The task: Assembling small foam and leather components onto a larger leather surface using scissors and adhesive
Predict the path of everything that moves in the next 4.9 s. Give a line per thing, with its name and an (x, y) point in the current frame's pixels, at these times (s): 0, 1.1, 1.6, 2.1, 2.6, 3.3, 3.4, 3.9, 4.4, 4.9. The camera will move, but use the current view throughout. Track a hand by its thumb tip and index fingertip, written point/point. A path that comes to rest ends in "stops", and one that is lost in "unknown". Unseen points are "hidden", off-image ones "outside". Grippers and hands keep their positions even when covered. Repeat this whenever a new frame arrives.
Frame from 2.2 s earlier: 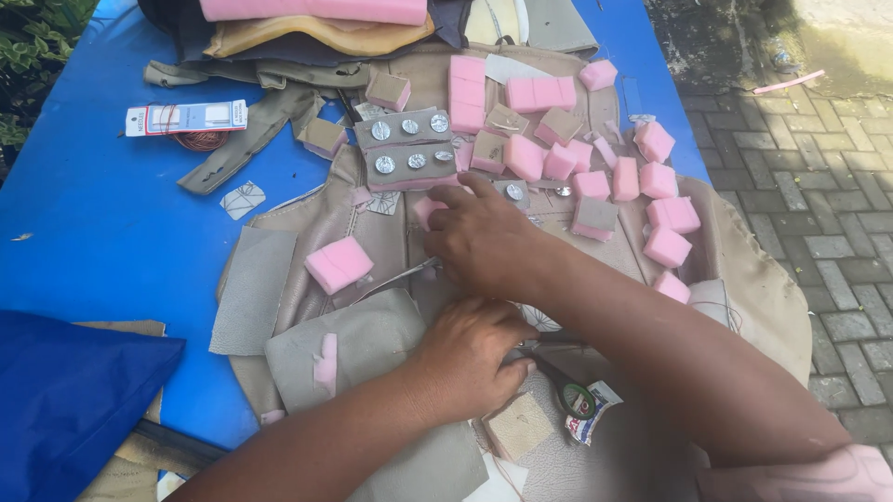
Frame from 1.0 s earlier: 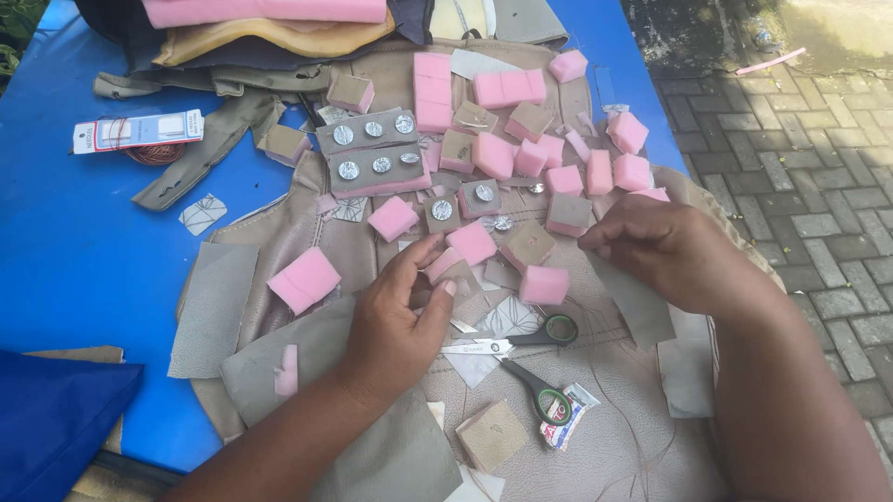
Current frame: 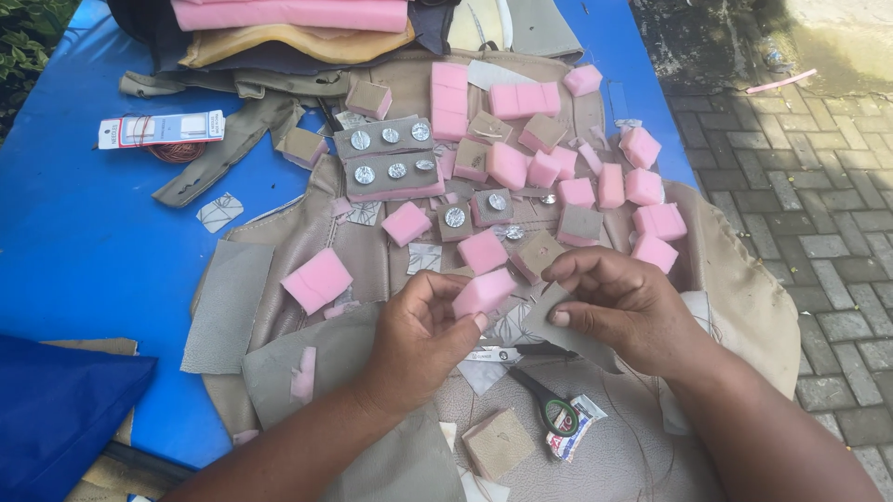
pink foam block: (483, 294) (499, 310) (496, 313) (497, 308) (497, 316) (483, 302) (484, 303) (490, 311) (466, 318) (469, 340)
gray leather strip: (565, 326) (536, 345) (535, 343) (522, 335) (534, 340) (576, 291) stops
small glue tube: (576, 428) (576, 428) (576, 428) (576, 428) (576, 428) (598, 430) (597, 371) (531, 288) (541, 305) (523, 336)
left hand: (483, 319)/(471, 292) (491, 324)/(484, 314) (507, 348)/(491, 312) (503, 336)/(493, 288) (512, 364)/(514, 293) (487, 328)/(487, 286) (491, 330)/(488, 287) (492, 341)/(494, 288) (458, 349)/(494, 287) (504, 324)/(498, 309)
right hand: (555, 318)/(546, 277) (522, 326)/(522, 316) (516, 325)/(525, 310) (514, 340)/(508, 292) (535, 346)/(535, 306) (583, 397)/(585, 393) (611, 347)/(586, 326) (524, 301)/(514, 265) (544, 283)/(543, 274) (521, 311)/(517, 304)

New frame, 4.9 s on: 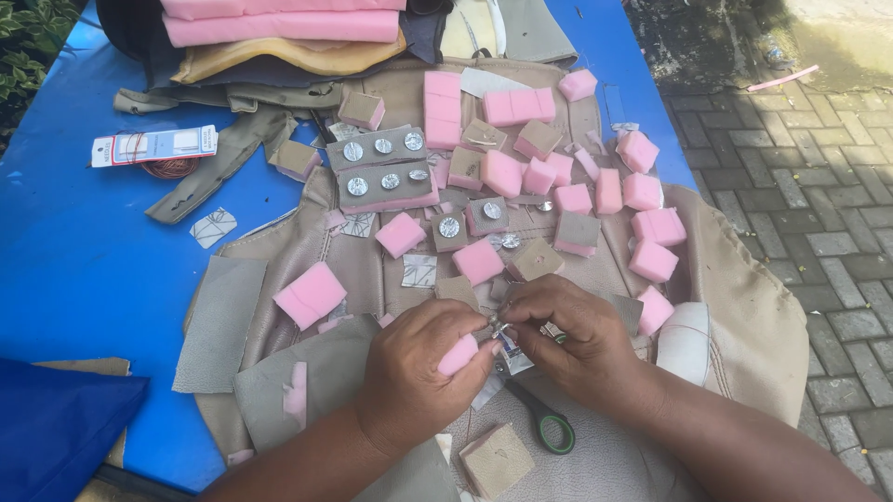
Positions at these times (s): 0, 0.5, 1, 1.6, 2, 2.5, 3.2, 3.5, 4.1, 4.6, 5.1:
pink foam block: (458, 354) (451, 348) (458, 367) (462, 371) (475, 389) (464, 323) (475, 347) (470, 348) (460, 348) (465, 361) (462, 344)
small glue tube: (512, 350) (498, 355) (500, 364) (495, 371) (506, 390) (493, 368) (503, 384) (502, 390) (512, 369) (502, 382) (494, 399)
left hand: (492, 338)/(486, 322) (472, 332)/(474, 322) (481, 343)/(479, 336) (469, 346)/(473, 349) (487, 356)/(484, 367) (455, 319)/(481, 303) (464, 332)/(487, 343) (453, 323)/(486, 333) (437, 308)/(489, 322) (499, 365)/(488, 335) (455, 357)/(485, 320)
right hand: (510, 324)/(506, 316) (499, 336)/(499, 322) (505, 340)/(506, 333) (505, 342)/(491, 345) (503, 354)/(507, 366) (510, 347)/(508, 345) (504, 350)/(505, 351) (500, 358)/(504, 356) (508, 342)/(513, 334) (507, 347)/(502, 344) (500, 369)/(506, 373)

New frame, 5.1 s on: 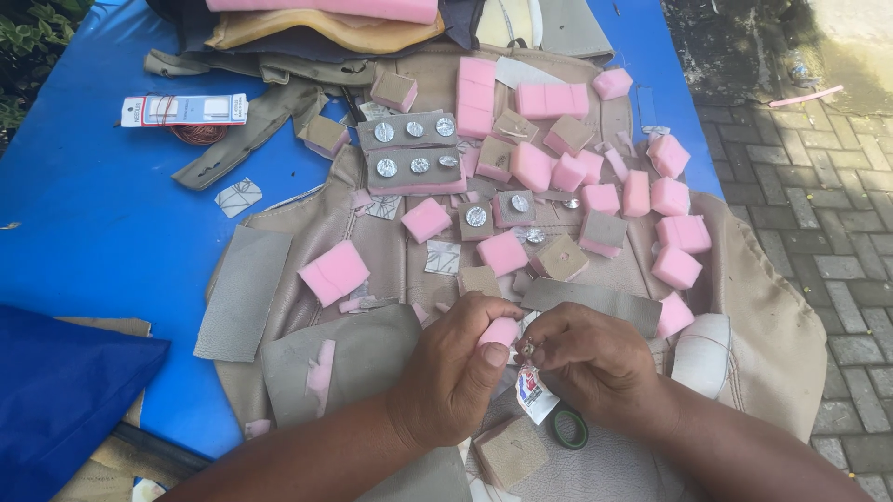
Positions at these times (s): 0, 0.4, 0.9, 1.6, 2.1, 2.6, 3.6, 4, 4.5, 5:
pink foam block: (498, 333) (508, 347) (503, 337) (506, 350) (495, 329) (489, 340) (493, 352) (482, 349) stops
small glue tube: (533, 389) (527, 409) (528, 408) (526, 399) (518, 403) (507, 419) (507, 429) (526, 402) (521, 414) (525, 411)
left hand: (494, 345)/(518, 311) (501, 362)/(524, 320) (482, 326)/(511, 312) (496, 330)/(511, 334) (466, 304)/(512, 297) (462, 330)/(502, 309) (465, 330)/(502, 337) (449, 311)/(496, 335) stops
right hand: (533, 361)/(539, 365) (518, 376)/(533, 380) (531, 373)/(539, 352) (522, 362)/(543, 361) (522, 362)/(524, 357) (506, 377)/(502, 373) (503, 391)/(522, 389) (516, 366)/(535, 361) (511, 379)/(529, 374) (516, 375)/(530, 369)

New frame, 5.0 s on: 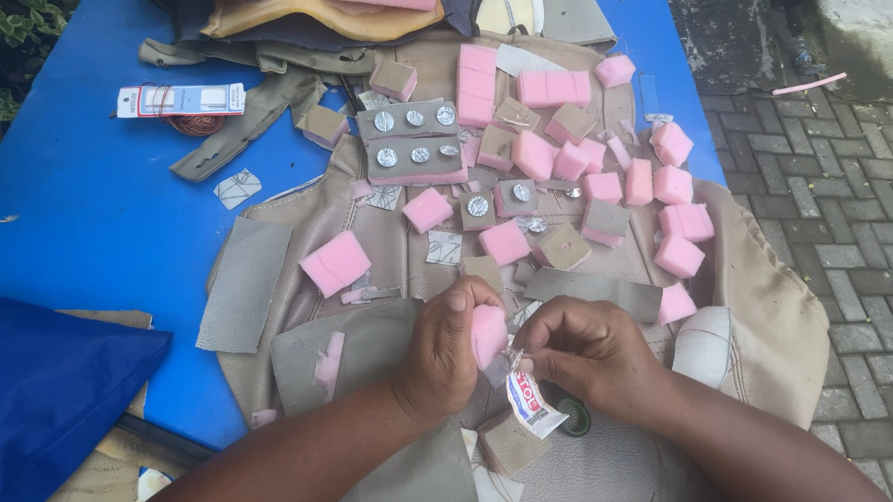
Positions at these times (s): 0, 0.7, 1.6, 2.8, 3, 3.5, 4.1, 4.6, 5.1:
pink foam block: (487, 335) (501, 298) (507, 302) (509, 297) (517, 294) (516, 298) (514, 308) (515, 325) (477, 281)
gray leather strip: (593, 291) hidden (559, 326) (547, 328) (550, 325) (549, 328) (548, 315) (546, 304) (529, 261)
small glue tube: (529, 399) (496, 361) stops
left hand: (456, 296)/(499, 317) (481, 287)/(489, 267) (490, 280)/(509, 268) (516, 306)/(514, 272) (514, 309)/(516, 273) (513, 308)/(515, 282) (505, 303)/(503, 260) (514, 341)/(517, 257) (487, 286)/(484, 258)
right hand: (519, 363)/(533, 357) (571, 295)/(571, 268) (563, 304)/(555, 297) (534, 305)/(541, 296) (533, 319)/(556, 304) (535, 334)/(535, 289) (546, 322)/(545, 308) (537, 344)/(525, 298) (557, 373)/(567, 364)

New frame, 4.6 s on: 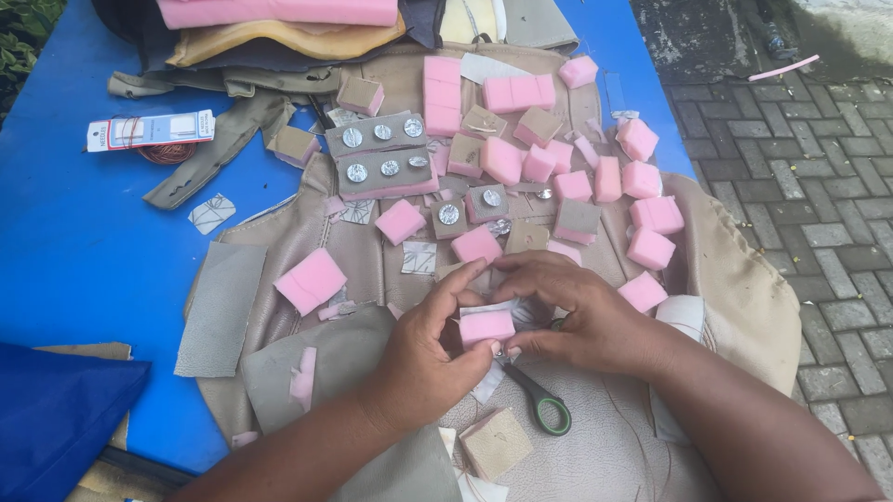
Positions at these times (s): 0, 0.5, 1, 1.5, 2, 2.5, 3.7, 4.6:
pink foam block: (486, 329) (449, 289) (444, 289) (440, 284) (434, 282) (461, 309) (464, 312) (473, 327)
gray leather strip: (511, 307) (496, 266) (485, 264) (465, 258) (462, 256) (498, 293) (502, 294) (519, 297)
black and green scissors: (519, 375) (519, 375) (512, 358) (534, 355) (609, 355) (536, 351) (527, 356) (526, 352)
left hand: (487, 345)/(482, 263) (458, 293)/(456, 266) (455, 291)/(448, 259) (451, 296)/(444, 255) (438, 293)/(433, 247) (471, 324)/(453, 267) (474, 327)/(459, 285) (480, 342)/(471, 299)
right hand: (508, 347)/(494, 302) (531, 374)/(540, 364) (554, 397)/(562, 335) (589, 390)/(592, 362) (632, 438)/(625, 394) (558, 434)/(553, 386) (550, 439)/(543, 399) (548, 436)/(548, 395)

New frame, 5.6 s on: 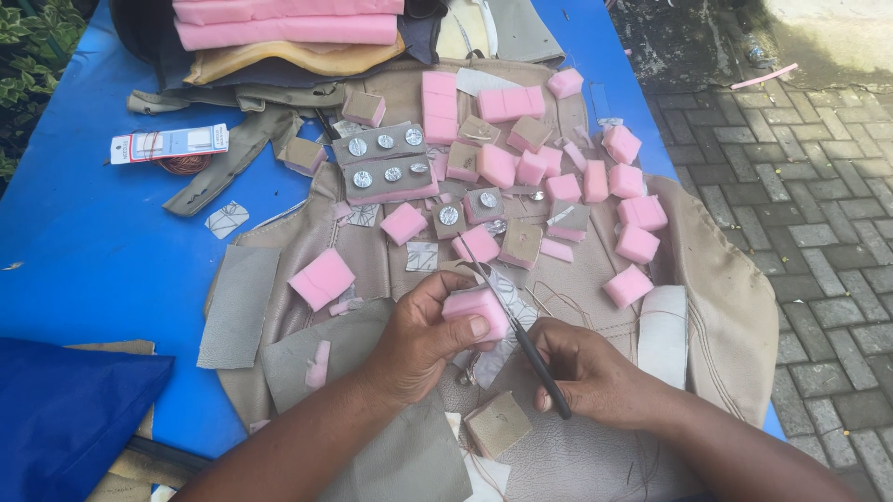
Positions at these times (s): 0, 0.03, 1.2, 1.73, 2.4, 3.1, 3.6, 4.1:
pink foam block: (474, 312) (475, 312) (456, 294) (460, 300) (467, 306) (464, 306) (468, 290) (422, 258)
gray leather strip: (507, 293) (507, 293) (475, 229) stops
black and green scissors: (518, 328) (518, 328) (519, 329) (513, 329) (514, 330) (545, 303) (514, 348) (511, 358)
left hand: (484, 325)/(477, 290) (485, 327)/(479, 293) (474, 315)/(461, 284) (477, 317)/(467, 295) (484, 325)/(476, 299) (448, 310)/(471, 293) (469, 299)/(473, 259) (431, 265)/(417, 234)
right hand: (536, 399)/(548, 377) (539, 399)/(546, 376) (540, 409)/(561, 365) (530, 410)/(551, 372) (525, 407)/(552, 378) (552, 375)/(588, 353) (565, 379)/(567, 386) (572, 359)/(567, 359)

